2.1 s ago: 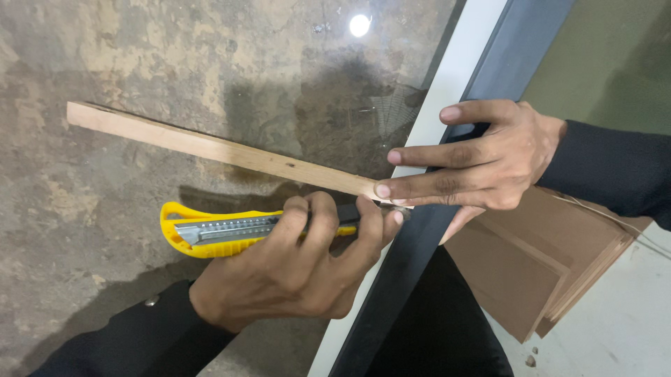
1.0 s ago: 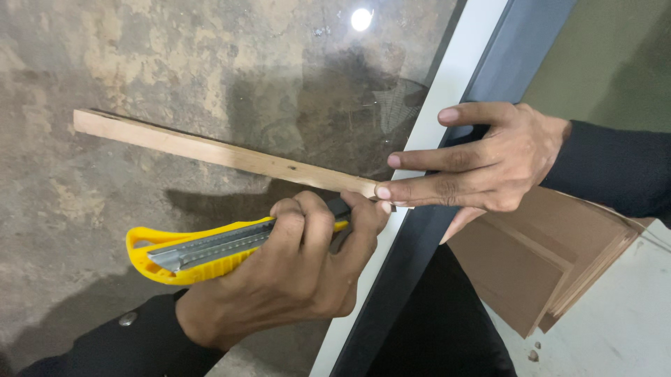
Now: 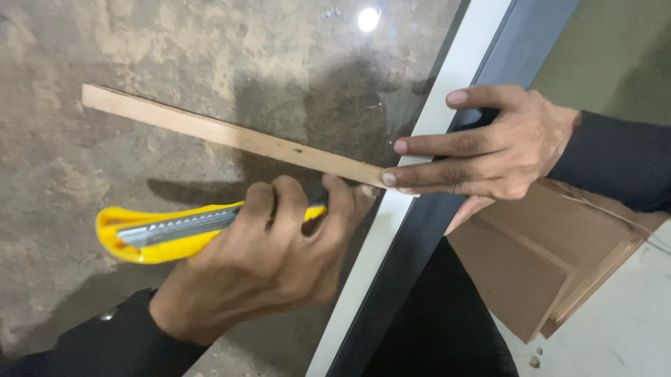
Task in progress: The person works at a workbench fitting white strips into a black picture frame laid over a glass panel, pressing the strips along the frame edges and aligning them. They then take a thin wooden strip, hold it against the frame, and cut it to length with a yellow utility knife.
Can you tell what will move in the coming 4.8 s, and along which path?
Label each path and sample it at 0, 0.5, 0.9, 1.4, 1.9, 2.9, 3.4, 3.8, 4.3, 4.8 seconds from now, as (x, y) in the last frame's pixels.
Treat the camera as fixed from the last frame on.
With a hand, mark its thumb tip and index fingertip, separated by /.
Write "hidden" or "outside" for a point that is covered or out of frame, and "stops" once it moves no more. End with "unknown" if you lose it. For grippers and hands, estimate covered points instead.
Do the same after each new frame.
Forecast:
yellow utility knife: (218, 222) (269, 211) (271, 218) (268, 231) (240, 233) (270, 219) (270, 235) (247, 231) (228, 229) (268, 224)
left hand: (333, 216)/(351, 176) (359, 220)/(386, 188) (372, 217)/(388, 183) (375, 214)/(384, 172) (343, 201)/(359, 166) (368, 215)/(392, 183) (379, 214)/(390, 171) (351, 200)/(361, 165) (328, 210)/(353, 171) (359, 235)/(396, 199)

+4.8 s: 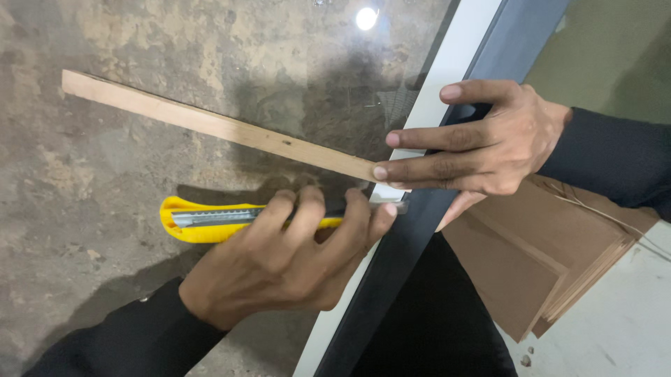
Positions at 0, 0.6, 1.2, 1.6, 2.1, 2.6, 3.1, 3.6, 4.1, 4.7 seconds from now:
yellow utility knife: (257, 218) (257, 207) (262, 224) (241, 220) (202, 215) (247, 209) (259, 205) (263, 207) (253, 221) (229, 215)
left hand: (350, 231)/(386, 194) (356, 213)/(380, 176) (368, 207)/(385, 168) (338, 196)/(362, 160) (316, 203)/(328, 158) (351, 221)/(378, 179) (360, 218)/(382, 177) (366, 216)/(386, 176) (368, 207)/(377, 165) (339, 196)/(358, 162)

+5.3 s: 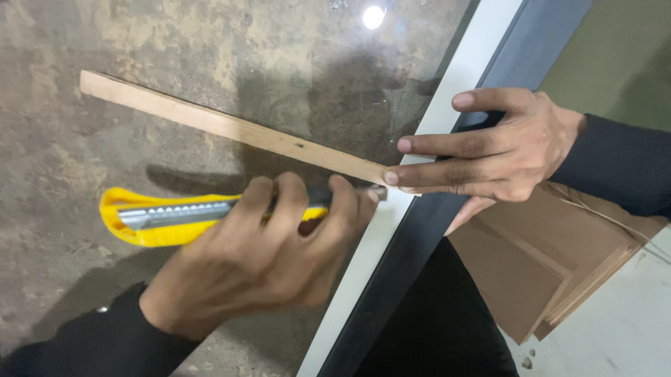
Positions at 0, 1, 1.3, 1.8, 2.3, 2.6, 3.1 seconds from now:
yellow utility knife: (220, 212) (270, 210) (271, 212) (242, 218) (223, 208) (129, 324) (365, 370)
thin wooden strip: (251, 134) (248, 134) (247, 136) (249, 137) (251, 135) (259, 130) (247, 83)
left hand: (338, 214)/(355, 177) (367, 217)/(386, 183) (371, 214)/(387, 180) (350, 196)/(363, 162) (333, 199)/(351, 162) (267, 278)/(294, 232) (354, 345)/(330, 306)
right hand: (455, 230)/(404, 190) (455, 232)/(403, 190) (453, 233)/(403, 188) (454, 231)/(405, 186) (452, 230)/(402, 187) (435, 242)/(403, 181) (405, 83)/(386, 64)

